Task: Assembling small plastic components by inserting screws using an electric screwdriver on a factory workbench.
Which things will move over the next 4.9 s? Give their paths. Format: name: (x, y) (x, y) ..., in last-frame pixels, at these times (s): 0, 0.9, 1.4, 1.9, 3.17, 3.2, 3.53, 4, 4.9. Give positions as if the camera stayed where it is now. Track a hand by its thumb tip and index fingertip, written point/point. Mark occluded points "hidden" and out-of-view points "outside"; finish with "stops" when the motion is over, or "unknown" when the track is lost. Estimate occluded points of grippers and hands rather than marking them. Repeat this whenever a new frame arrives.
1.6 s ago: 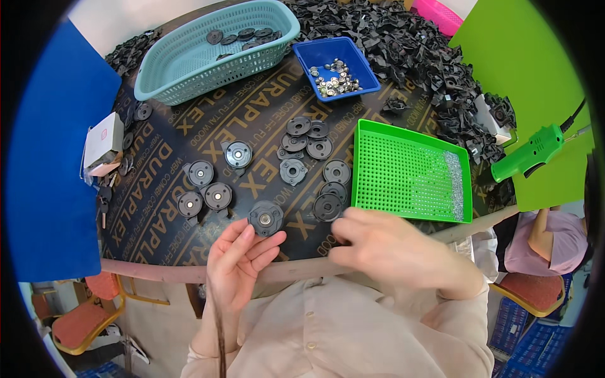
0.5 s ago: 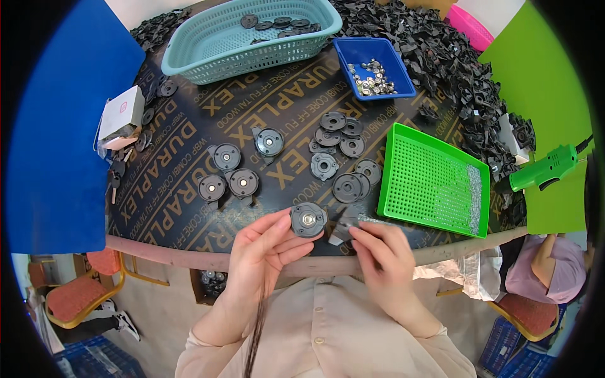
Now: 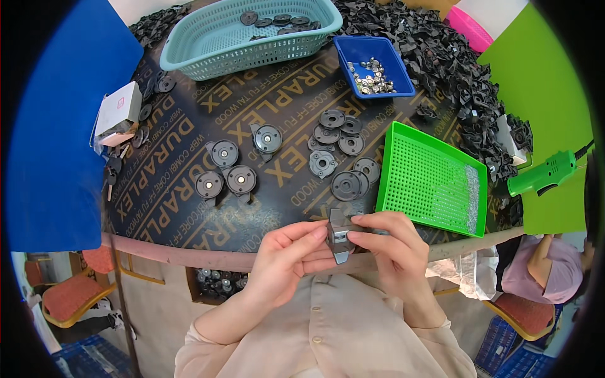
black round plastic disc with metal stud: (333, 235) (262, 230) (225, 218) stops
black round plastic disc: (346, 185) (341, 183) (310, 263) (322, 237) (324, 234) (323, 235) (322, 235) (334, 235) (362, 235)
black winged plastic clip: (340, 235) (263, 231) hidden hidden hidden hidden hidden hidden hidden
black winged plastic clip: (425, 112) (425, 112) (425, 112) (425, 112) (425, 112) (425, 112) (442, 113) (448, 183) (394, 231)
small silver metal stud: hidden hidden hidden hidden (322, 235) (322, 237) (321, 236) (333, 234) (362, 235)
left hand: (315, 228)/(332, 222) (259, 247)/(256, 229) (273, 263)/(274, 232) (328, 245)/(329, 222) (314, 228)/(324, 219) (313, 229)/(324, 220) (316, 227)/(328, 215) (327, 233)/(332, 221) (340, 235)/(352, 225)
right hand: (368, 244)/(356, 233) (357, 221)/(350, 194) (338, 259)/(328, 247) (374, 82)/(368, 76) (420, 100)/(427, 98) (417, 101)/(427, 100) (435, 108)/(435, 101) (454, 188)/(454, 170) (404, 238)/(407, 221)

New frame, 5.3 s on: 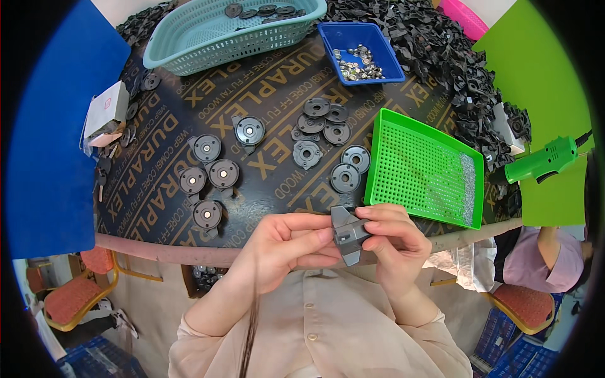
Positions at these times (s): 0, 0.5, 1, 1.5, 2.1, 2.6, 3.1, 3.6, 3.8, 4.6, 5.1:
black round plastic disc: (340, 234) (337, 236) (330, 243) (244, 213) (235, 214) stops
black round plastic disc: (306, 154) (306, 154) (306, 154) (306, 154) (307, 158) (313, 187) (317, 194) (337, 207) (342, 208) (327, 214) (350, 222)
black winged plastic clip: (349, 234) (346, 236) (327, 247) hidden hidden hidden hidden hidden hidden hidden hidden
black winged plastic clip: hidden hidden hidden hidden hidden hidden hidden hidden hidden (459, 99) (372, 227)
small silver metal stud: hidden hidden hidden hidden hidden hidden hidden (341, 203) (345, 207) (326, 214) (350, 222)
left hand: (326, 230)/(339, 220) (319, 228)/(335, 220) (320, 259)/(324, 237) (237, 245)/(241, 222) (308, 181)/(308, 156) (317, 201)/(308, 169) (317, 203)/(309, 178) (320, 202)/(327, 196) (320, 203)/(333, 200) (297, 210)/(317, 207) (323, 211)/(342, 214)
right hand: (358, 244)/(366, 225) (355, 242)/(366, 229) (341, 257)/(342, 220) (352, 70)/(349, 54) (363, 59)/(361, 53) (370, 72)/(373, 68) (378, 57)/(381, 56) (348, 201)/(350, 194) (349, 207)/(352, 197) (465, 95)/(464, 87) (382, 240)/(388, 211)

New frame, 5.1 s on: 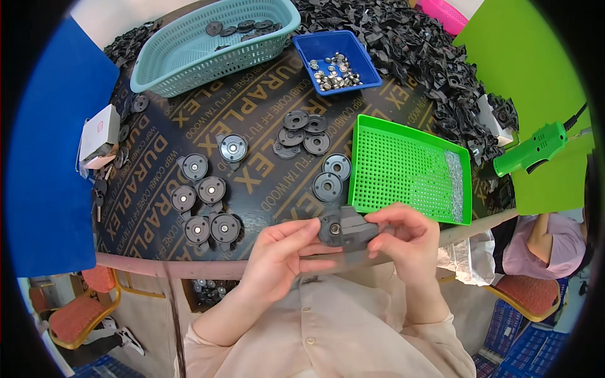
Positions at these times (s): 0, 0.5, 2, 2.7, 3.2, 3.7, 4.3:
black round plastic disc: (334, 229) (333, 232) (257, 185) (252, 186) stops
black round plastic disc: (291, 136) (291, 136) (291, 136) (310, 171) (327, 203) (338, 219) (316, 243)
black round plastic disc: (296, 120) (296, 120) (296, 120) (277, 124) (270, 127) stops
black winged plastic clip: (356, 232) (340, 233) hidden hidden hidden hidden hidden
small silver metal stud: (335, 229) hidden hidden hidden (247, 188) stops
small silver metal stud: hidden hidden hidden hidden (325, 204) (320, 223) (315, 242)
left hand: (308, 220)/(328, 221) (311, 225)/(333, 224) (264, 212)/(261, 198) (291, 154)/(289, 152) (307, 200)/(319, 189) (310, 219)/(327, 214) (299, 219)/(316, 232)
right hand: (367, 244)/(371, 215) (351, 239)/(353, 215) (346, 69)/(343, 56) (339, 73)/(335, 64) (343, 206)/(337, 199) (353, 220)/(351, 211) (439, 103)/(439, 99)

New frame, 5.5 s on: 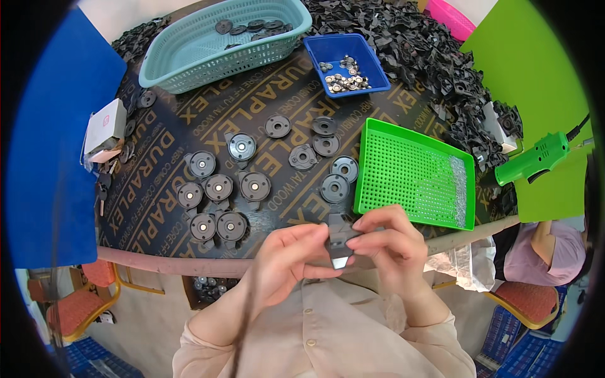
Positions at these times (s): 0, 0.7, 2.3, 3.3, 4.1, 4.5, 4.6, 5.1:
black round plastic disc: (334, 244) (216, 122) stops
black round plastic disc: (277, 127) (277, 127) (326, 235) (310, 233) (331, 241) stops
black winged plastic clip: (340, 240) (215, 132) (213, 139) stops
small silver metal stud: hidden hidden (324, 235) (309, 233) hidden hidden hidden hidden
left hand: (322, 231)/(340, 231) (206, 139)/(213, 126) (305, 230)/(321, 229) (285, 225)/(310, 225) (305, 223)/(338, 231) (304, 223)/(338, 237) (306, 224)/(339, 238) (309, 223)/(343, 235)
right hand: (357, 250)/(357, 243) (338, 92)/(334, 76) (418, 141)/(417, 122) (357, 257)/(359, 233) (365, 251)/(356, 243) (366, 253)/(358, 249) stops

